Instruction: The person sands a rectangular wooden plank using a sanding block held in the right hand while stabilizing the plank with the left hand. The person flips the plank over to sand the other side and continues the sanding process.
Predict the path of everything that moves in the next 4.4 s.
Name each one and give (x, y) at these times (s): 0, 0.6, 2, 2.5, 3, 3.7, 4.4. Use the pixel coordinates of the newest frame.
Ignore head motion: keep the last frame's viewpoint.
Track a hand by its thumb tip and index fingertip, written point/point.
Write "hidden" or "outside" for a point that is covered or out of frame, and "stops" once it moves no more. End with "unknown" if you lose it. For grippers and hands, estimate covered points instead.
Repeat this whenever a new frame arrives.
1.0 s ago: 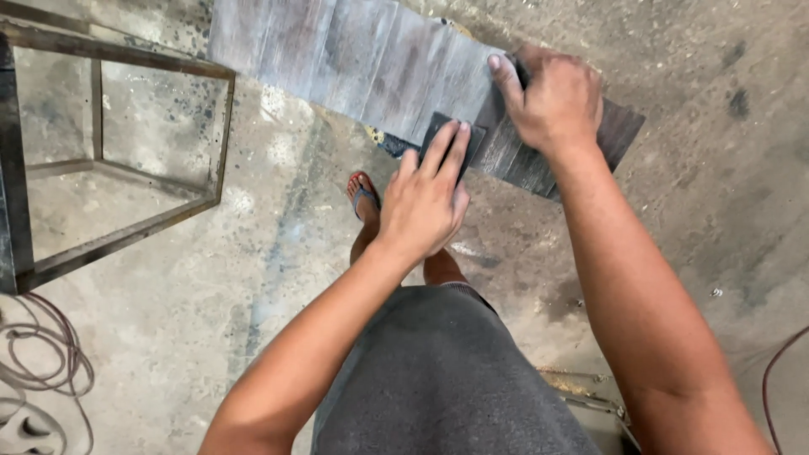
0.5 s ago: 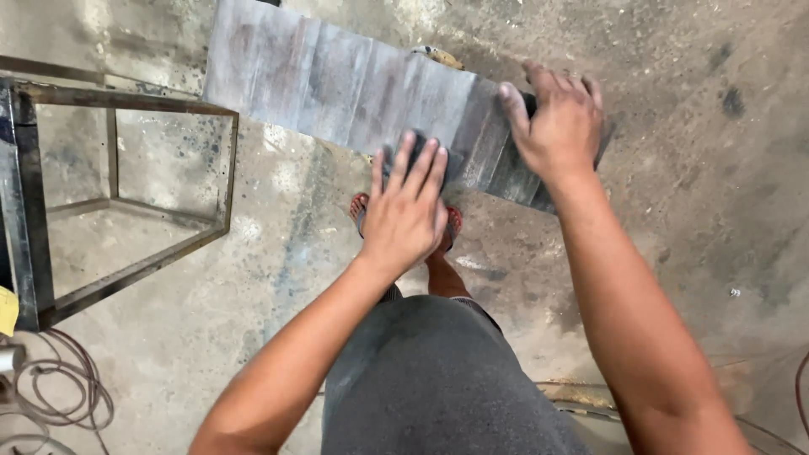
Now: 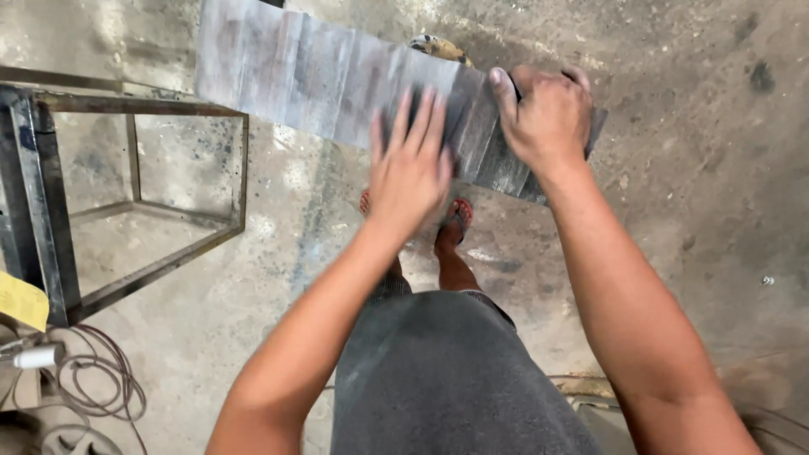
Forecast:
dark sanding block: (420, 130) (457, 151) (462, 130) (473, 98) (464, 153) (469, 95) (425, 181)
long grey-brown wooden plank: (392, 99) (400, 99) (401, 106) (400, 108) (405, 105) (408, 105) (396, 81)
left hand: (450, 149)/(442, 97) (455, 195)/(454, 137) (445, 57)/(430, 54) (449, 61)/(427, 78) (448, 56)/(425, 76) (447, 55)/(420, 73) (441, 160)/(436, 149)
right hand: (494, 72)/(517, 113) (496, 68)/(509, 108) (429, 146)/(464, 114) (438, 116)/(469, 86) (434, 157)/(458, 120) (428, 123)/(456, 75) (408, 194)/(423, 182)

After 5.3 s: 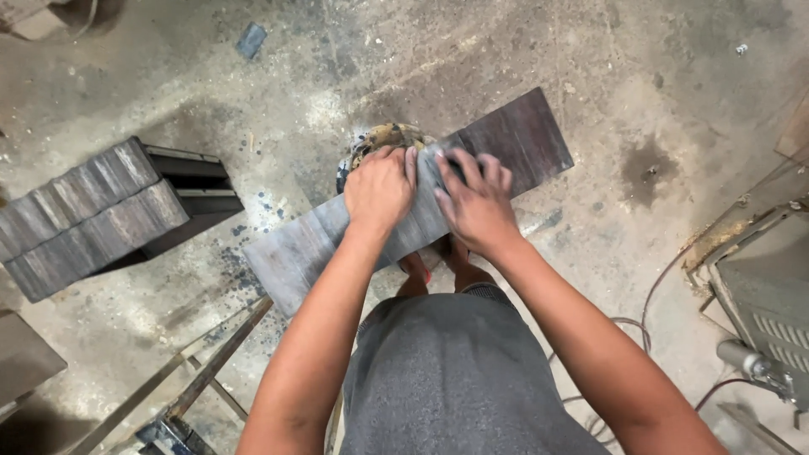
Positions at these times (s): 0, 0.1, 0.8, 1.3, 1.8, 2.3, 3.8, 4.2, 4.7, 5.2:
dark sanding block: (455, 169) (460, 174) (457, 168) (450, 164) (471, 192) (453, 156) (454, 151) (452, 164) (473, 181) (457, 146)
right hand: (440, 194)/(440, 160) (441, 195)/(442, 162) (449, 197)/(440, 162) (440, 196)/(431, 162) (454, 217)/(449, 182) (434, 191)/(436, 152) (438, 187)/(437, 152) (440, 193)/(435, 156) (453, 203)/(448, 167) (449, 179)/(445, 147)

